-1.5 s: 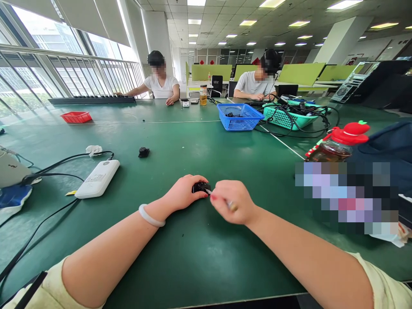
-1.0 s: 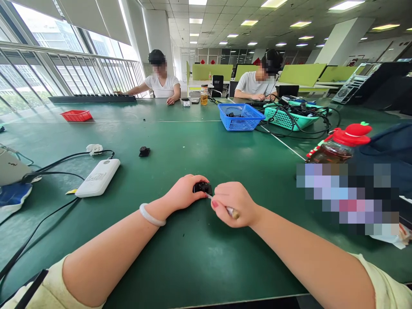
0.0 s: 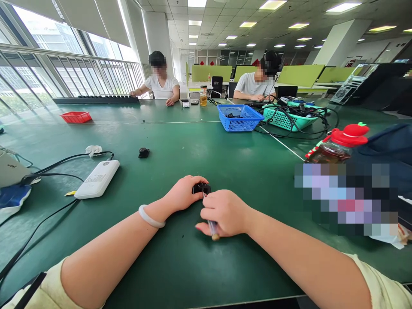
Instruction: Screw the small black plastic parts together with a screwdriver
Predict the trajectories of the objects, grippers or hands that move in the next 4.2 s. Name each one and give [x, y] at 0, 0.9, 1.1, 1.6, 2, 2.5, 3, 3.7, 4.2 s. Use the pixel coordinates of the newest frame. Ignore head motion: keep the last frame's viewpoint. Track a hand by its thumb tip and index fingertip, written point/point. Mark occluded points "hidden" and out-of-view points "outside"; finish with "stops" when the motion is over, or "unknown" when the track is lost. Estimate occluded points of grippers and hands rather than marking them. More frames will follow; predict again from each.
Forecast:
screwdriver with clear handle: [210, 220] [235, 174] [226, 185] [218, 181] [222, 178] [219, 181] [232, 170] stops
black plastic housing: [202, 189] [202, 190] [201, 190] [201, 189] [201, 189] [202, 190] [202, 188] [201, 188] [171, 175]
left hand: [203, 193]/[208, 185] [205, 197]/[206, 165] [204, 196]/[207, 166] [205, 195]/[208, 167] [206, 196]/[208, 167] [206, 196]/[209, 168] [196, 181]/[202, 166] [208, 192]/[209, 173] [174, 175]/[179, 170]
right hand: [199, 222]/[211, 219] [233, 163]/[231, 178] [218, 178]/[224, 186] [213, 181]/[214, 182] [219, 178]/[218, 178] [212, 183]/[215, 185] [228, 168]/[229, 168] [224, 168]/[224, 169] [229, 166]/[228, 169]

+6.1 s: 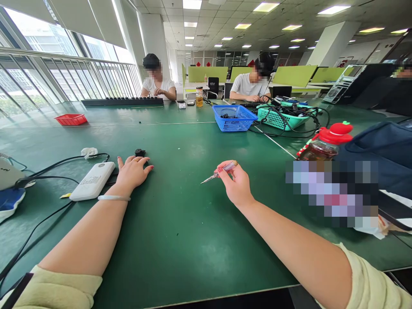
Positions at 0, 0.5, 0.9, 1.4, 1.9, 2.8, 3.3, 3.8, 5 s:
small black plastic insert: [134, 159] [132, 158] [131, 156] [117, 158] [119, 161] hidden hidden hidden hidden
left hand: [151, 165]/[149, 160] [143, 165]/[151, 160] [131, 158]/[135, 152] [116, 162]/[123, 152] [118, 165]/[125, 154] [130, 162]/[125, 167] [119, 161]/[115, 167] unknown

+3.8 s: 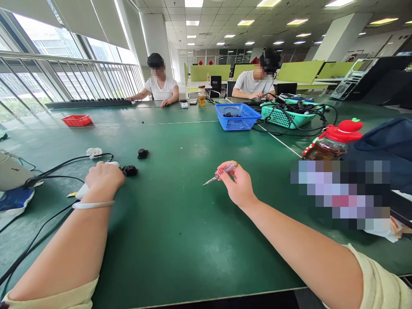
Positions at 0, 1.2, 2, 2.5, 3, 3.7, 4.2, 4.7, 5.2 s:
screwdriver with clear handle: [221, 174] [221, 174] [221, 175] [221, 172] [218, 179] [203, 202] [217, 185] [199, 218] [221, 183]
black plastic housing: [131, 171] [132, 170] [131, 171] [145, 166] [196, 185] stops
right hand: [219, 170]/[218, 172] [218, 171]/[218, 173] [218, 171]/[218, 173] [219, 170]/[218, 171] [216, 180]/[215, 179] [200, 202]/[199, 206] [211, 184]/[211, 189] [195, 217]/[198, 219] [212, 176]/[215, 183]

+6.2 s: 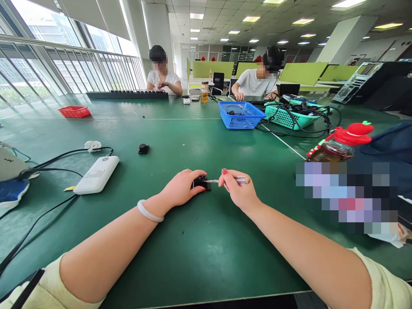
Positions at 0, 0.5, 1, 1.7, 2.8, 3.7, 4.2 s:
screwdriver with clear handle: [229, 180] [236, 174] [221, 175] [223, 174] [225, 172] [229, 169] [224, 176]
left hand: [204, 187]/[206, 175] [204, 191]/[208, 167] [206, 191]/[211, 171] [206, 191]/[212, 171] [205, 182]/[202, 172] [151, 167]/[155, 161] [140, 165]/[139, 158]
right hand: [223, 169]/[222, 189] [235, 159]/[231, 178] [213, 176]/[216, 179] [212, 178]/[217, 179] [223, 170]/[220, 175] [226, 169]/[223, 173] [220, 175]/[218, 180]

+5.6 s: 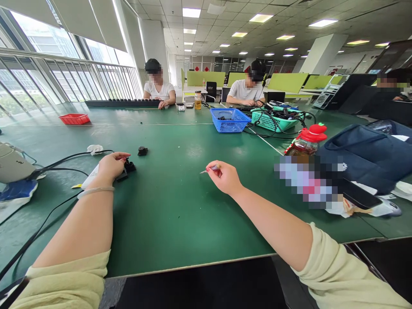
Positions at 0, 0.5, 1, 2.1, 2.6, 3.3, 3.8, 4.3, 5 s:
screwdriver with clear handle: [211, 169] [211, 169] [211, 169] [212, 169] [211, 169] [211, 169] [217, 163] [216, 166] [212, 174]
black plastic housing: [130, 167] [130, 167] [130, 167] [130, 167] [130, 167] [134, 166] [196, 175] [200, 178] [200, 179]
flat black plastic cover: [122, 177] [122, 177] [122, 177] hidden [130, 159] hidden hidden hidden hidden
right hand: [209, 169]/[207, 173] [209, 169]/[207, 173] [209, 169]/[207, 173] [209, 168]/[208, 173] [209, 169]/[208, 173] [209, 169]/[207, 173] [215, 161]/[215, 165] [214, 163]/[214, 165] [210, 173]/[211, 176]

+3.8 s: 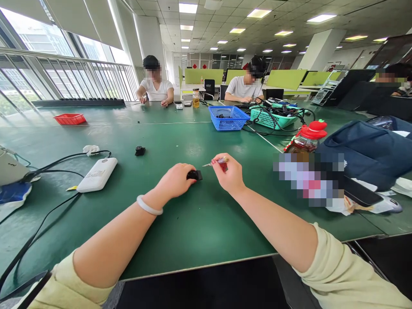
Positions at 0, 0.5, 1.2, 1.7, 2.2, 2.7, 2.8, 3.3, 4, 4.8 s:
screwdriver with clear handle: [216, 162] [215, 165] [211, 173] [210, 176] [192, 205] [214, 166] [213, 168] [217, 169] [215, 172] [212, 178]
left hand: [193, 179]/[195, 173] [200, 182]/[203, 175] [201, 182]/[203, 176] [201, 182]/[203, 176] [198, 182]/[203, 176] [201, 182]/[202, 175] [201, 182]/[203, 175] [201, 182]/[202, 175] [201, 182]/[203, 175] [200, 182]/[203, 171]
right hand: [214, 161]/[214, 164] [212, 163]/[213, 165] [209, 172]/[210, 176] [208, 175]/[208, 178] [189, 207]/[192, 203] [212, 164]/[216, 164] [211, 166]/[215, 167] [215, 166]/[218, 168] [213, 171]/[215, 173] [207, 177]/[206, 179]

